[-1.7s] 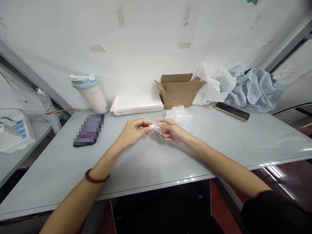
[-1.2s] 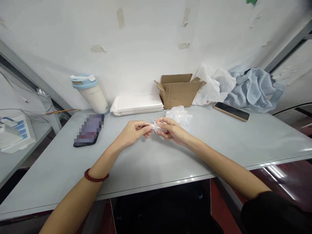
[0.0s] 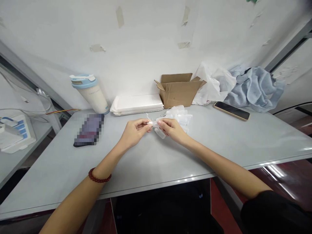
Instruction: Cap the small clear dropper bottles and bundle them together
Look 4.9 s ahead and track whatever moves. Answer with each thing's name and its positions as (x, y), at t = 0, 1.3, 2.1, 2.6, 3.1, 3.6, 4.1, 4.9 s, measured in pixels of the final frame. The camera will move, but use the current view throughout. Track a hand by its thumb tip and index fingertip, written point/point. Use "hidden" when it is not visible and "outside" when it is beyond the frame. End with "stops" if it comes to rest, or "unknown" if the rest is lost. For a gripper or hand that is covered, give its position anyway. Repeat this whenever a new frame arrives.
left hand: (154, 125)/(153, 125) (154, 129)/(153, 134) (148, 116)/(150, 122) (151, 120)/(150, 123) (153, 122)/(153, 125) (153, 123)/(154, 127) (153, 130)/(153, 135) (154, 131)/(155, 137)
right hand: (157, 121)/(161, 130) (156, 121)/(165, 128) (159, 120)/(158, 127) (160, 121)/(162, 129) (159, 123)/(161, 130) (159, 123)/(160, 131) (158, 128)/(159, 135) (158, 130)/(159, 136)

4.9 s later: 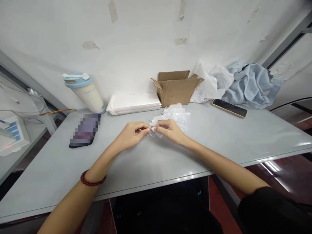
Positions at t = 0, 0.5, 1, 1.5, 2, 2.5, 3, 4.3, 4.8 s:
small clear dropper bottle with white cap: hidden hidden hidden hidden hidden (140, 115) (133, 115) stops
left hand: (151, 131)/(152, 136) (151, 127)/(151, 130) (154, 130)/(153, 134) (152, 129)/(152, 126) (153, 127)/(151, 131) (131, 115)/(131, 118) (126, 116)/(126, 118) (142, 119)/(143, 124) (149, 124)/(147, 128)
right hand: (155, 129)/(157, 135) (157, 126)/(157, 132) (158, 129)/(159, 135) (157, 124)/(159, 131) (157, 126)/(158, 132) (154, 128)/(154, 124) (157, 133)/(154, 131) (160, 119)/(156, 123) (160, 116)/(160, 121)

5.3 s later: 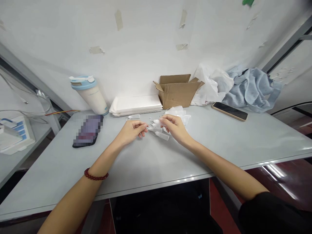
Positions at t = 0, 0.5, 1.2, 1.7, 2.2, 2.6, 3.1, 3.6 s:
left hand: (150, 125)/(148, 131) (151, 126)/(151, 130) (152, 128)/(152, 131) (154, 132)/(154, 137) (154, 133)/(154, 138) (154, 133)/(154, 138) (154, 131)/(153, 134) (147, 128)/(146, 131)
right hand: (160, 119)/(160, 124) (158, 121)/(158, 125) (158, 123)/(158, 127) (159, 126)/(159, 129) (158, 127)/(160, 131) (158, 128)/(159, 131) (157, 125)/(160, 129) (154, 126)/(155, 125)

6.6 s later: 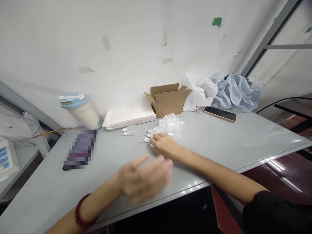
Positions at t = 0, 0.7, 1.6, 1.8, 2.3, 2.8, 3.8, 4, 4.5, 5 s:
bunch of small clear dropper bottles: (156, 135) (154, 138) (151, 137) stops
left hand: (143, 171)/(152, 169) (144, 147)/(146, 141) (146, 145)/(147, 147) (146, 146)/(147, 146) (146, 145)/(147, 149) (148, 148)/(149, 147) (147, 145)/(147, 154) (147, 145)/(148, 155) (146, 148)/(148, 155) (148, 152)/(149, 161)
right hand: (154, 146)/(153, 144) (152, 138)/(151, 139) (152, 137)/(152, 142) (152, 137)/(152, 143) (153, 138)/(151, 142) (154, 137)/(153, 141) (152, 140)/(151, 145) (152, 140)/(151, 145) (152, 142)/(152, 147) (154, 146)/(151, 150)

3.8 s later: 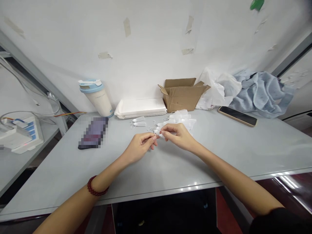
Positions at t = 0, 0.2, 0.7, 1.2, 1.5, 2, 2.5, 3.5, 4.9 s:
small clear dropper bottle with white cap: (163, 136) (163, 136) (163, 138) (162, 140) (161, 142) (161, 142) (161, 139) (149, 125) (143, 126)
left hand: (158, 137)/(157, 146) (158, 137)/(157, 146) (156, 139)/(157, 147) (157, 144)/(158, 153) (158, 146)/(156, 155) (158, 145)/(157, 154) (158, 142)/(158, 147) (143, 126)/(141, 131) (142, 129)/(139, 133)
right hand: (163, 133)/(161, 137) (163, 133)/(161, 137) (163, 135)/(161, 140) (164, 139)/(160, 142) (163, 141)/(160, 144) (162, 141)/(160, 145) (165, 138)/(160, 140) (160, 133)/(159, 128) (161, 138)/(156, 134)

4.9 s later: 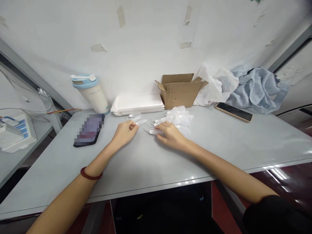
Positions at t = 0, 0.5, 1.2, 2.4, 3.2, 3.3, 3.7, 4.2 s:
bunch of small clear dropper bottles: (157, 131) (165, 128) (170, 126) stops
left hand: (139, 126)/(137, 130) (142, 132)/(147, 132) (147, 128)/(146, 132) (148, 129)/(146, 133) (149, 132)/(146, 137) (149, 132)/(146, 138) (150, 132)/(147, 138) (149, 130)/(146, 135)
right hand: (158, 134)/(154, 131) (160, 130)/(156, 126) (160, 128)/(155, 124) (158, 129)/(154, 126) (157, 133)/(153, 131) stops

